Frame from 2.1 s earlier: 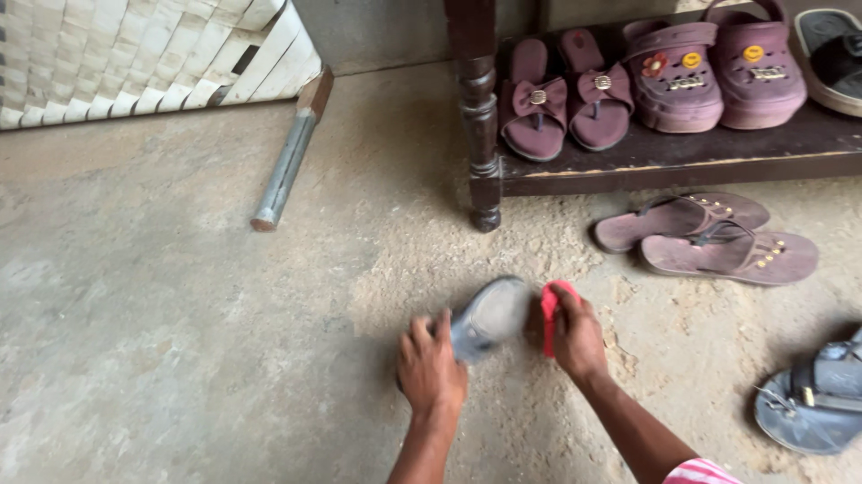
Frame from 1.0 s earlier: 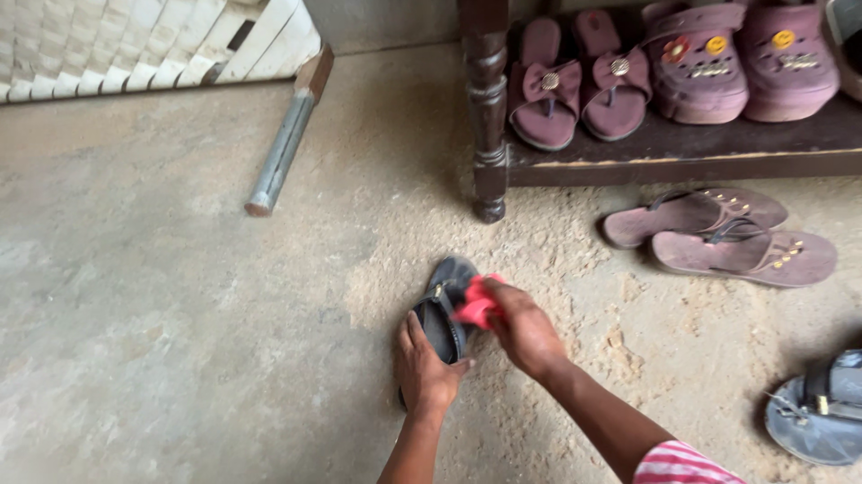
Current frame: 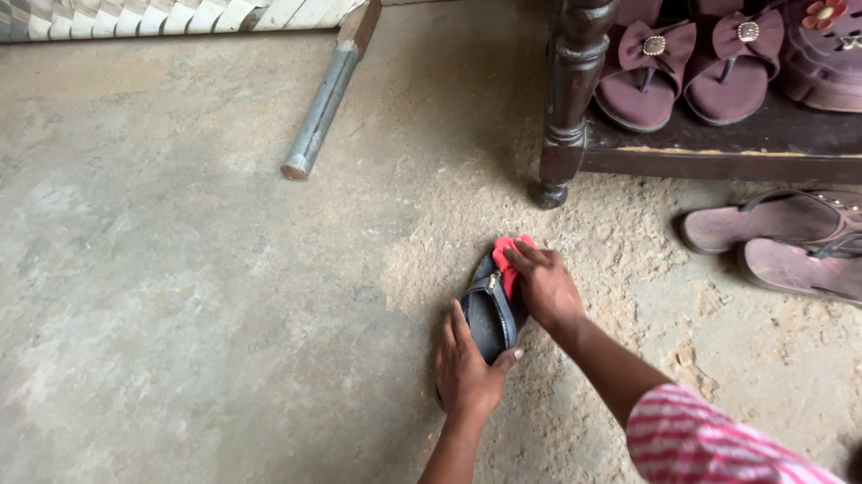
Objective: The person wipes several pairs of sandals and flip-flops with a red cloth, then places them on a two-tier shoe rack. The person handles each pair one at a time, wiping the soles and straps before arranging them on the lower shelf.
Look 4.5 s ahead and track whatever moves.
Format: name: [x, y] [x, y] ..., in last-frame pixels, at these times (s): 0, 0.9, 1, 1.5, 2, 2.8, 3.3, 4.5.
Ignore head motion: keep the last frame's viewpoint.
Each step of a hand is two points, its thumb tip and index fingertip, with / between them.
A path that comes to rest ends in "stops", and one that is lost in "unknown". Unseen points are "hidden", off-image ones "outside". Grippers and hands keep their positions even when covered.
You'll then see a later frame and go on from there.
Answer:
black thong sandal: [486, 320] [489, 318] [490, 314] [490, 316] [500, 321] [496, 319] [502, 323] [502, 329]
red cloth: [509, 261] [510, 256] [502, 253] [510, 251] [554, 270] [537, 276] [568, 305] [517, 376]
left hand: [520, 352]/[447, 301] [517, 351]/[463, 299] [517, 350]/[464, 297] [520, 346]/[458, 297] [521, 362]/[473, 298] [520, 356]/[465, 294] [519, 364]/[441, 305] [512, 403]/[446, 343]
right hand: [532, 276]/[508, 246] [525, 267]/[510, 245] [513, 261]/[498, 238] [520, 274]/[508, 247] [556, 273]/[552, 247] [562, 291]/[531, 265] [573, 301]/[567, 281] [528, 397]/[504, 382]

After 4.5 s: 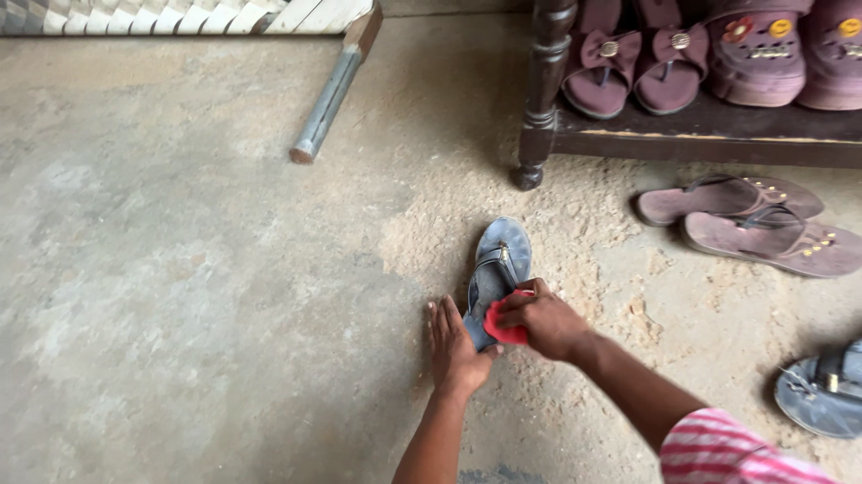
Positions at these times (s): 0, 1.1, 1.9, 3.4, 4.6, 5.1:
black thong sandal: [492, 285] [516, 285] [601, 319] [559, 265] [554, 271] [572, 288]
red cloth: [504, 320] [623, 285] [719, 266] [570, 219] [578, 280] [596, 324]
left hand: [499, 348]/[443, 297] [519, 329]/[490, 301] [558, 338]/[572, 343] [541, 214]/[523, 189] [540, 230]/[500, 209] [548, 229]/[518, 200]
right hand: [513, 336]/[493, 325] [634, 293]/[605, 275] [736, 264]/[681, 233] [586, 236]/[569, 206] [587, 311]/[578, 253] [629, 349]/[590, 305]

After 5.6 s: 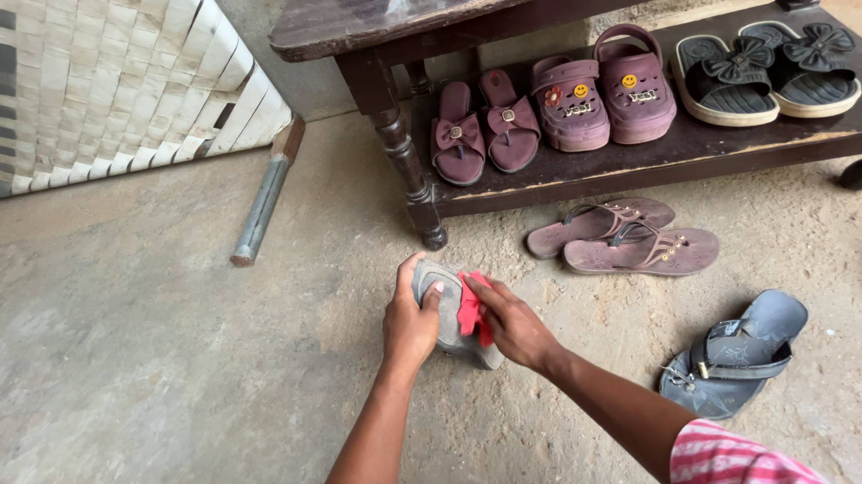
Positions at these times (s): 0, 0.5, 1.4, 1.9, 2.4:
black thong sandal: [450, 315] [462, 320] [444, 286] [463, 314] [497, 373]
red cloth: [471, 308] [523, 344] [462, 317] [499, 357] [538, 307]
left hand: [438, 288]/[420, 254] [447, 284]/[431, 252] [432, 261]/[420, 243] [451, 273]/[428, 247] [478, 270]/[443, 265]
right hand: [489, 310]/[473, 282] [522, 335]/[505, 318] [500, 367]/[445, 324] [537, 377]/[488, 361] [551, 319]/[538, 292]

